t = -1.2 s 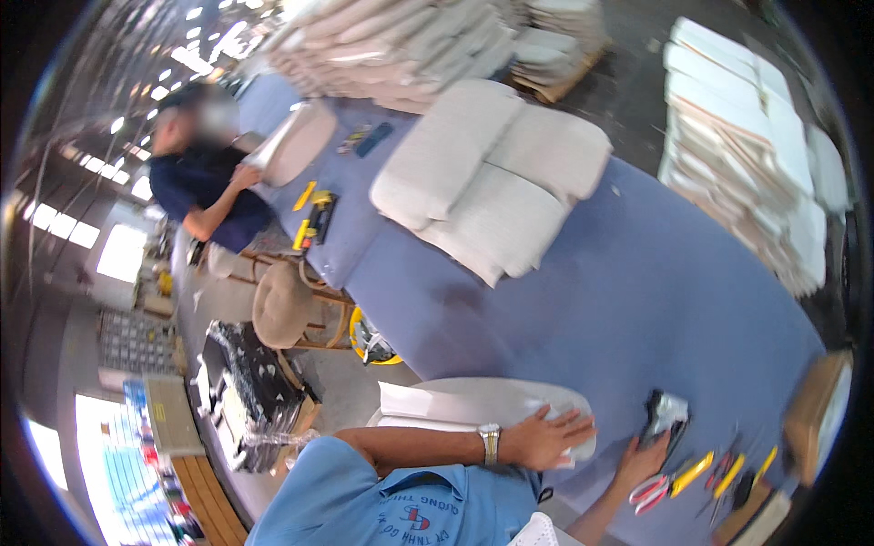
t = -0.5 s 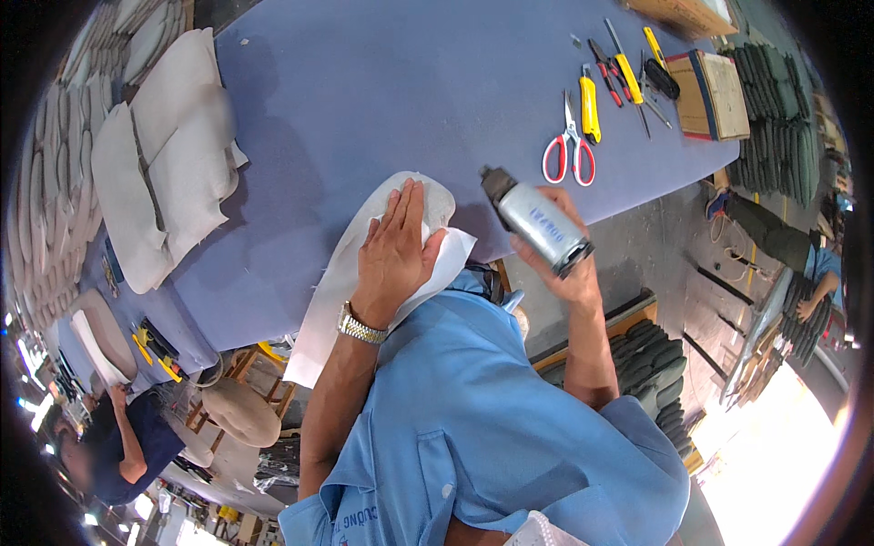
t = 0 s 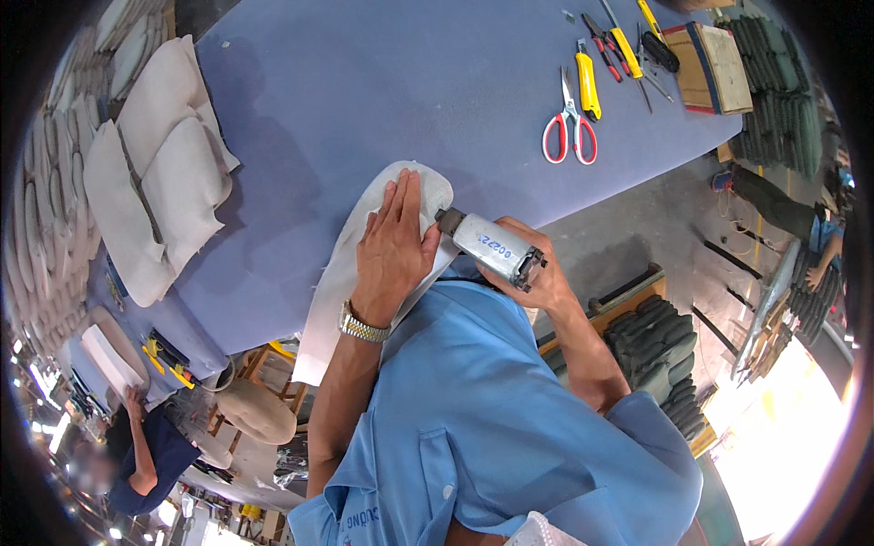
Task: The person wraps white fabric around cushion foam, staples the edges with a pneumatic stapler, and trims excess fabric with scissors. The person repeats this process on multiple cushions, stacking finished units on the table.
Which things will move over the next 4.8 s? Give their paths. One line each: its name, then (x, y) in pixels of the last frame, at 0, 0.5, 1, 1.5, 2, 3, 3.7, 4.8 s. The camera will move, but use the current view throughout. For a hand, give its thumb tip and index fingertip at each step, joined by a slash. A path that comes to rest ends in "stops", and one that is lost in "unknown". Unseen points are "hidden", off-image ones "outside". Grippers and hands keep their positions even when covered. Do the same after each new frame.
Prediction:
silver pneumatic stapler: (490, 247) (490, 249) (476, 241) (475, 249) (480, 250) (488, 184) stops
red and white scissors: (568, 121) (568, 121) (568, 121) (568, 121) (568, 121) (568, 121) (562, 121) (464, 151)
left hand: (428, 229)/(411, 173) (430, 238)/(419, 174) (422, 224)/(399, 167) (420, 230)/(404, 177) (419, 229)/(409, 176) (408, 201)/(370, 170) (424, 221)/(416, 184) (422, 229)/(420, 219)
right hand: (481, 267)/(484, 242) (485, 277)/(484, 234) (469, 258)/(471, 230) (470, 270)/(472, 239) (478, 280)/(472, 232) (529, 150)/(543, 128) (555, 137)/(573, 112) (510, 180)/(485, 140)

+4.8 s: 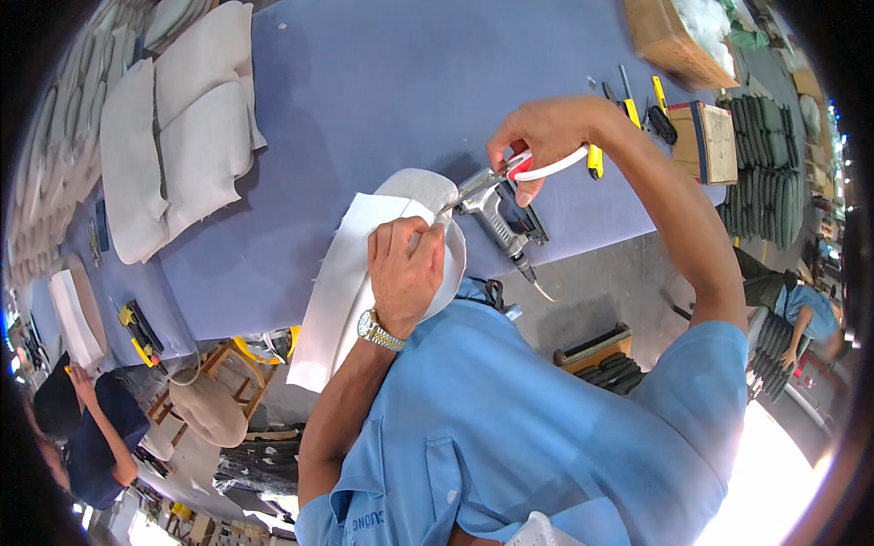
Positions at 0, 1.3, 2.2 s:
red and white scissors: (508, 172) (485, 151) (527, 158)
left hand: (438, 241)/(440, 230) (443, 240)/(446, 229) (475, 248)/(468, 245)
right hand: (529, 209)/(510, 172) (513, 187)/(503, 166) (561, 182)/(527, 156)

